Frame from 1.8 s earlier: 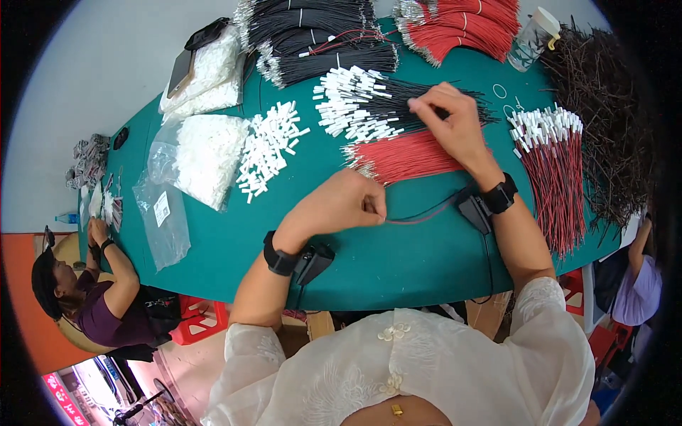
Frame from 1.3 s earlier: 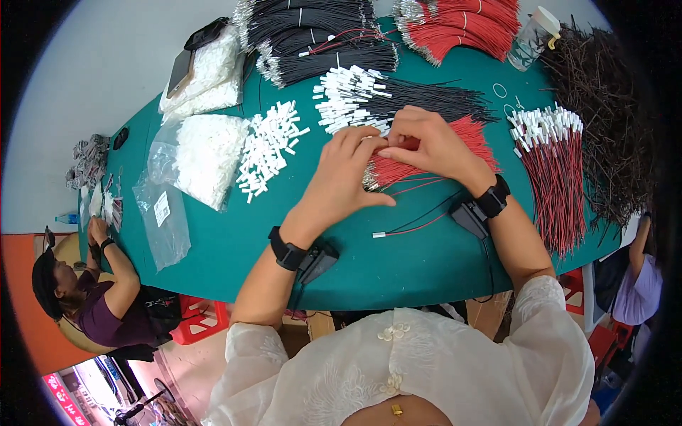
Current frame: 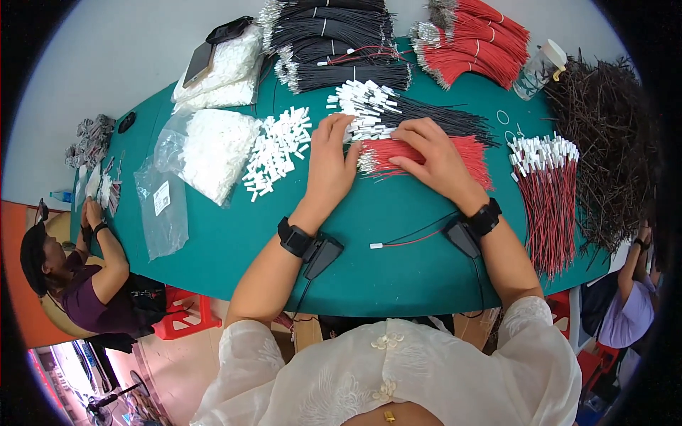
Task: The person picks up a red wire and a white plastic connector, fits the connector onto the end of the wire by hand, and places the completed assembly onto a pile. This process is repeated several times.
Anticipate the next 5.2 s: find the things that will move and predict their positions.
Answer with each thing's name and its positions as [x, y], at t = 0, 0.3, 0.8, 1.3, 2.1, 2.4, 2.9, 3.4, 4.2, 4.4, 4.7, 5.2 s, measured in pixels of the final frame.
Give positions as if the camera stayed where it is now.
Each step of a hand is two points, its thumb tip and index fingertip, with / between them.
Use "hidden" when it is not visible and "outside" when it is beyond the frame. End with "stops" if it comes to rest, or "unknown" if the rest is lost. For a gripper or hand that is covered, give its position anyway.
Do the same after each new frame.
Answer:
black wire with white connector: hidden hidden [380, 137] [384, 135] [392, 140] [400, 145] [399, 148] [399, 147] [409, 153] stops
left hand: [359, 141]/[353, 123] [347, 142]/[344, 125] [347, 139]/[344, 127] [352, 141]/[350, 131] [366, 148]/[366, 138] [370, 152]/[372, 142] [370, 151]/[372, 141] [368, 150]/[369, 140] [378, 157]/[374, 149] stops
right hand: [396, 163]/[396, 136] [392, 167]/[385, 146] [396, 160]/[391, 152] [396, 150]/[395, 145] [400, 146]/[402, 139] [398, 148]/[401, 143] [395, 151]/[398, 146] unknown

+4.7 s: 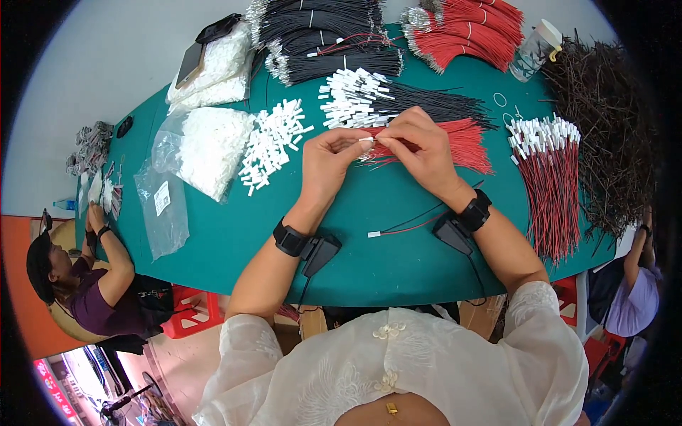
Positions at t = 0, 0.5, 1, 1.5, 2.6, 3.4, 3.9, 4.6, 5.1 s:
black wire with white connector: [403, 140] [402, 140] [408, 138] [406, 141] [410, 193] [403, 224] stops
red wire: [412, 142] [412, 142] [413, 140] [411, 143] [410, 198] [405, 223] stops
black wire with white connector: hidden hidden hidden hidden hidden [373, 123] [390, 131] [375, 121] [312, 111]
left hand: [369, 142]/[368, 133] [370, 143]/[369, 134] [365, 137]/[372, 132] [362, 135]/[373, 132] [366, 170]/[366, 166] [337, 123]/[337, 120] [353, 131]/[362, 130] [338, 125]/[338, 116] [275, 110]/[270, 98]
right hand: [385, 140]/[386, 134] [386, 140]/[390, 135] [385, 138]/[385, 134] [385, 138]/[383, 131] [403, 160]/[408, 154] [389, 135]/[388, 129] [387, 135]/[389, 131] [392, 133]/[391, 126] [398, 130]/[396, 122]

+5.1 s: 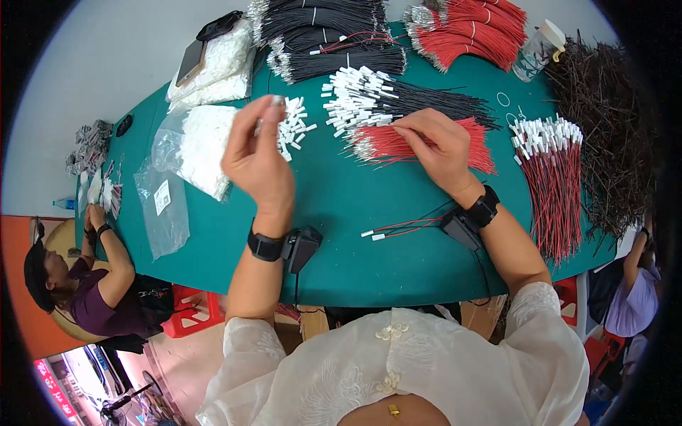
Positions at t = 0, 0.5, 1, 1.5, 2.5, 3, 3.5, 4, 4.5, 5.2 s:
black wire with white connector: [314, 111] [395, 131] [395, 133] [396, 135] [397, 136] [403, 143] [409, 149] [410, 159] [415, 201] [415, 201]
red wire: [418, 131] [413, 137] [413, 136] [414, 137] [413, 139] [413, 144] [414, 149] [412, 158] [417, 199] [417, 199]
left hand: [277, 109]/[271, 98] [359, 135]/[359, 127] [363, 139]/[361, 128] [365, 142]/[361, 130] [366, 143]/[362, 130] [369, 150]/[368, 138] [371, 148]/[368, 142] [368, 161]/[370, 153] [337, 134]/[334, 129] [320, 115]/[325, 106]
right hand: [401, 130]/[399, 121] [396, 139]/[393, 130] [397, 141]/[392, 132] [398, 140]/[393, 132] [396, 143]/[393, 134] [393, 146]/[391, 139] [389, 147]/[388, 141] [405, 141]/[421, 140] [388, 151]/[387, 142] [396, 135]/[392, 126]

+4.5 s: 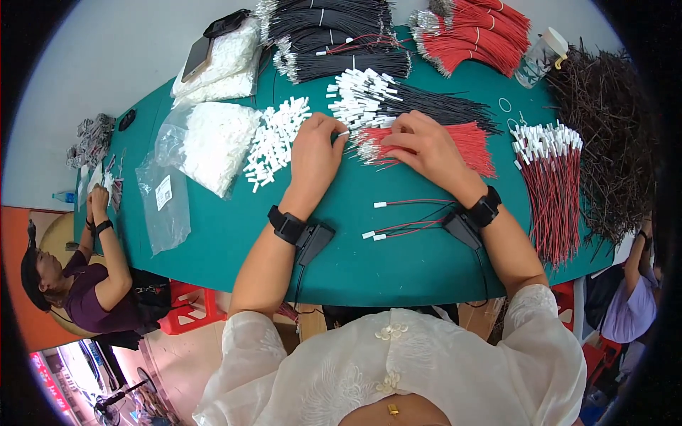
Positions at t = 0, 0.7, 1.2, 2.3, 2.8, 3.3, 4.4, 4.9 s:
black wire with white connector: [382, 128] [373, 120] [398, 123] [400, 126] [430, 102] [447, 109] [403, 143] [406, 140]
left hand: [343, 135]/[339, 130] [328, 114]/[332, 106] [358, 123]/[359, 112] [362, 122]/[364, 113] [395, 97]/[395, 90] [419, 107]/[416, 106] [373, 142]/[377, 133] [372, 142]/[373, 132]
right hand: [392, 152]/[392, 143] [401, 137]/[398, 128] [404, 137]/[399, 129] [376, 184]/[377, 159] [351, 219]/[350, 203] [355, 222]/[355, 208] [390, 146]/[386, 139] [392, 142]/[389, 134]

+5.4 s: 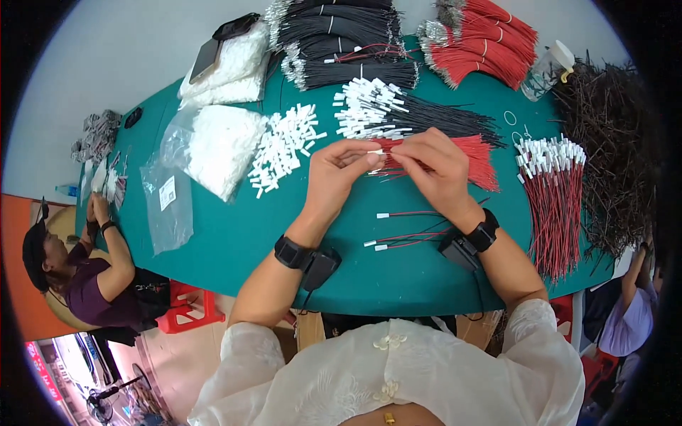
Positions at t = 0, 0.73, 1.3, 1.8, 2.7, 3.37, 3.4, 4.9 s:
black wire with white connector: [408, 152] [407, 149] [406, 149] [405, 149] [415, 163] [416, 165] [416, 166] [417, 231]
red wire: [419, 158] [421, 152] [420, 151] [419, 152] [421, 164] [421, 167] [421, 168] [418, 234]
left hand: [374, 155]/[376, 145] [369, 152]/[372, 143] [369, 152]/[372, 144] [369, 152]/[371, 143] [376, 160]/[379, 153] [379, 163]/[381, 157] [379, 163]/[381, 158] [388, 157]/[393, 145]
right hand: [397, 155]/[398, 148] [399, 152]/[401, 145] [402, 151]/[403, 144] [399, 154]/[399, 146] [396, 163]/[395, 156] [395, 163]/[394, 158] [394, 163]/[394, 159] [409, 143]/[407, 131]

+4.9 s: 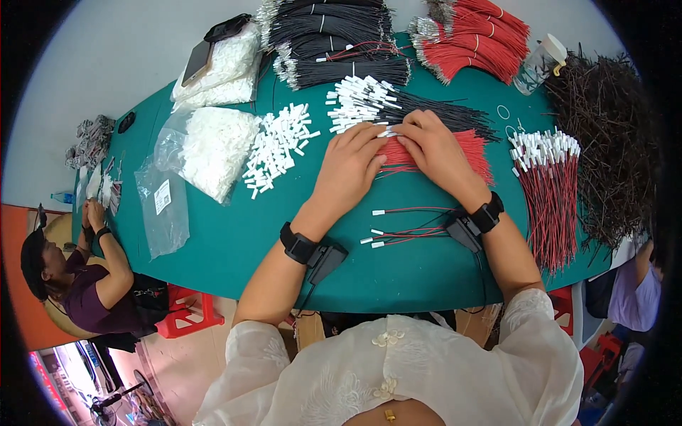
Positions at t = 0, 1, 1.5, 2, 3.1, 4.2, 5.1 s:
black wire with white connector: [413, 133] [394, 136] [393, 138] [398, 143] [403, 152] [406, 152] [409, 158]
left hand: [382, 156]/[387, 143] [363, 144]/[360, 137] [355, 141]/[361, 136] [358, 146]/[366, 140] [369, 154]/[372, 149] [370, 155]/[372, 148] [373, 158]/[375, 152]
right hand: [403, 141]/[400, 129] [395, 158]/[391, 149] [398, 150]/[395, 142] [398, 148]/[396, 141] [395, 154]/[393, 147] stops

